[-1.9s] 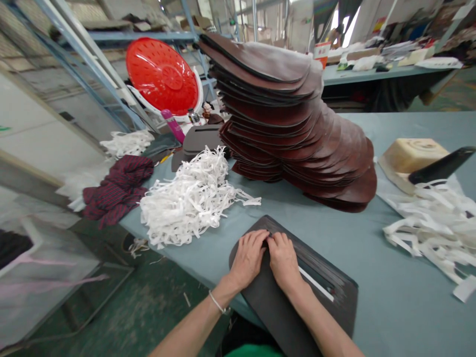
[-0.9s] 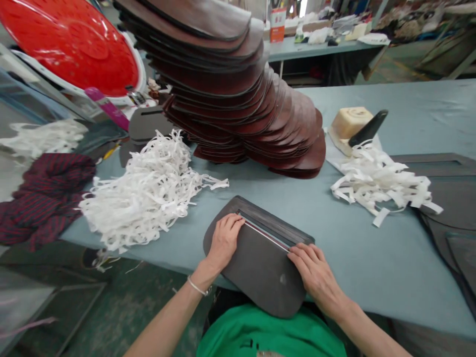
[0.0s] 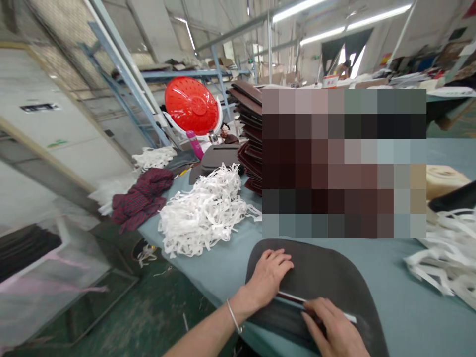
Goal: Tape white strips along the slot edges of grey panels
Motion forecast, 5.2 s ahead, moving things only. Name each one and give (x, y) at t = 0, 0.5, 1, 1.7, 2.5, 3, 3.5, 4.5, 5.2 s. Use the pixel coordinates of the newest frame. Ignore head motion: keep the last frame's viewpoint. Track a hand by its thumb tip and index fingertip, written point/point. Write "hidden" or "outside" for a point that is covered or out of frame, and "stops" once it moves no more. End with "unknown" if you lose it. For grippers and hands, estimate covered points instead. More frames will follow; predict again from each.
grey slotted panel: (316, 296) (305, 284) (303, 294) (312, 292) (309, 286) (298, 271) stops
narrow white strip: hidden (266, 223) (309, 249) (324, 243) (314, 303) (298, 298) (290, 292) (298, 291) (287, 282)
left hand: (281, 271)/(296, 267) (260, 224)/(265, 218) (264, 222)/(270, 208) (274, 273)/(277, 260) (282, 292)/(286, 302) (264, 283)/(263, 290) (251, 275)/(253, 280) (265, 304)/(272, 283) (260, 286)/(268, 270)
right hand: (310, 307)/(305, 304) (274, 228)/(270, 229) (308, 265)/(310, 275) (329, 265)/(325, 266) (337, 312)/(337, 318) (335, 312)/(339, 322) (333, 312)/(337, 318) (345, 314)/(345, 322) (322, 299)/(319, 299)

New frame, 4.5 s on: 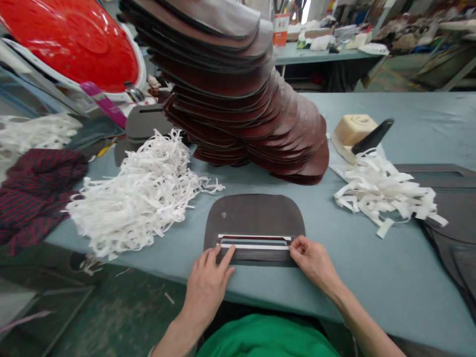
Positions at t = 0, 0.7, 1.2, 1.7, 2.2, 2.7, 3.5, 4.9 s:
narrow white strip: (254, 247) (246, 242) (235, 238) (244, 245) stops
left hand: (228, 266)/(233, 246) (222, 253)/(228, 237) (218, 248)/(218, 233) (218, 248)/(217, 233) (218, 246)/(219, 228) (219, 247)/(220, 228) (236, 255)/(243, 246) (274, 262)/(275, 260)
right hand: (294, 249)/(294, 254) (276, 244)/(274, 245) (254, 236)/(255, 239) (237, 234)/(239, 238) (235, 248)/(230, 239) (268, 261)/(260, 253) (270, 253)/(271, 257) (289, 250)/(282, 244)

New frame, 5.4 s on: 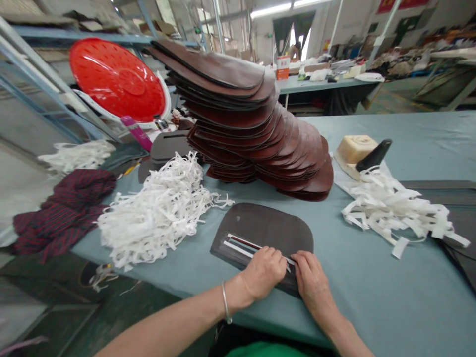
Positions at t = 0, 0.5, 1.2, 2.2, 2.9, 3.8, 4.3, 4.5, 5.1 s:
narrow white strip: (255, 257) (164, 214) (265, 262) (263, 273) (265, 271) (272, 271) (272, 271) (273, 271) (261, 264)
left hand: (281, 266)/(282, 268) (170, 206)/(166, 205) (256, 262)/(258, 264) (230, 260)/(230, 265) (230, 259)/(229, 264) (246, 290)/(253, 265) (264, 298)/(268, 272) (279, 310)/(284, 279) (256, 283)/(256, 258)
right hand: (296, 266)/(290, 259) (301, 259)/(296, 254) (279, 260)/(282, 271) (304, 290)/(305, 291) (305, 291)/(309, 294) (312, 292)/(313, 300) (312, 291)/(314, 298) (312, 291)/(311, 293) (299, 288)/(297, 288)

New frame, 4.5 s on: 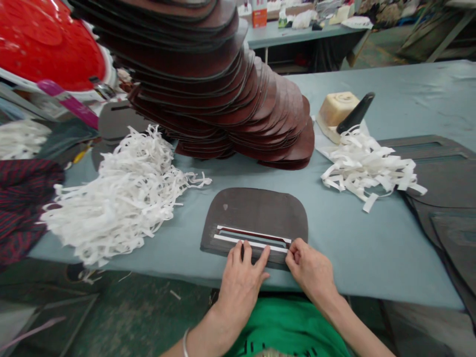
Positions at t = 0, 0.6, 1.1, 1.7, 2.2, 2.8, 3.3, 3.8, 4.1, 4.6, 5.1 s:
left hand: (264, 272)/(267, 246) (240, 253)/(238, 232) (220, 243)/(220, 227) (218, 243)/(219, 227) (219, 243)/(220, 224) (218, 242)/(224, 228) (220, 243)/(224, 229) stops
right hand: (293, 251)/(292, 253) (281, 252)/(279, 252) (269, 240)/(270, 245) (230, 231)/(225, 231) (235, 239)/(229, 234) (233, 240)/(227, 231) (252, 247)/(246, 239) (228, 239)/(224, 231) (251, 251)/(246, 240) (289, 269)/(279, 257) (253, 252)/(247, 240)

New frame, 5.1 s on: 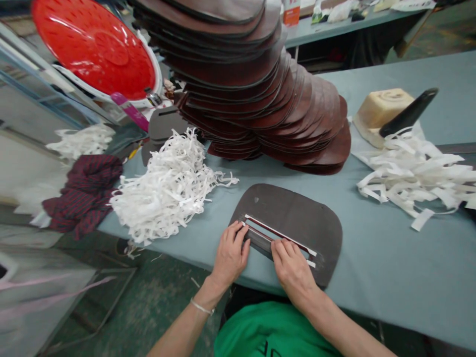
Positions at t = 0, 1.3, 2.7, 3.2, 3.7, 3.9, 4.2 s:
grey slotted panel: (287, 231) (286, 234) (287, 222) (292, 245) (280, 237) stops
narrow white strip: (277, 244) (277, 244) (296, 237) (322, 242) (308, 229) (306, 225) (306, 225)
left hand: (247, 241)/(249, 227) (243, 241)/(245, 227) (264, 263)/(269, 255) (279, 251)/(283, 237) (311, 227)/(311, 226) (365, 196)/(366, 184) (368, 186)/(367, 189)
right hand: (277, 255)/(270, 242) (248, 233)/(242, 225) (336, 237)/(332, 221) (325, 220)/(318, 207) (387, 192)/(383, 182) (391, 192)/(398, 173) (379, 192)/(383, 173)

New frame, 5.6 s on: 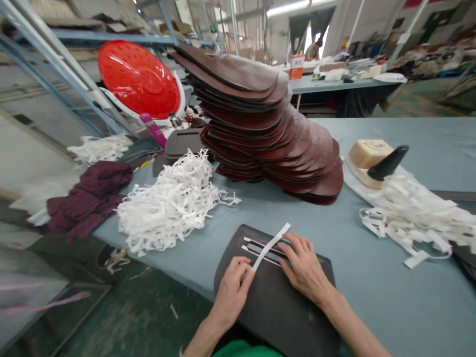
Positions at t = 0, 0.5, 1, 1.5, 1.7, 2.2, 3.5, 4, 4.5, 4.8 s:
wider white strip: (271, 245) (277, 263) (282, 268) (286, 251) stops
left hand: (253, 271)/(257, 277) (254, 249)/(255, 259) (245, 259)/(247, 270) (247, 235)/(248, 238) (247, 234)/(247, 237) (249, 233)/(247, 237) (263, 253)/(269, 241) (251, 248)/(256, 240) (250, 248)/(256, 241) (249, 247)/(251, 230)
right hand: (280, 259)/(274, 246) (300, 264)/(294, 265) (318, 277)/(317, 280) (324, 268)/(324, 272) (327, 267)/(327, 273) (328, 267)/(329, 276) (311, 267)/(302, 256) (276, 241)/(284, 243) (264, 236)/(264, 235) (254, 241)/(250, 236)

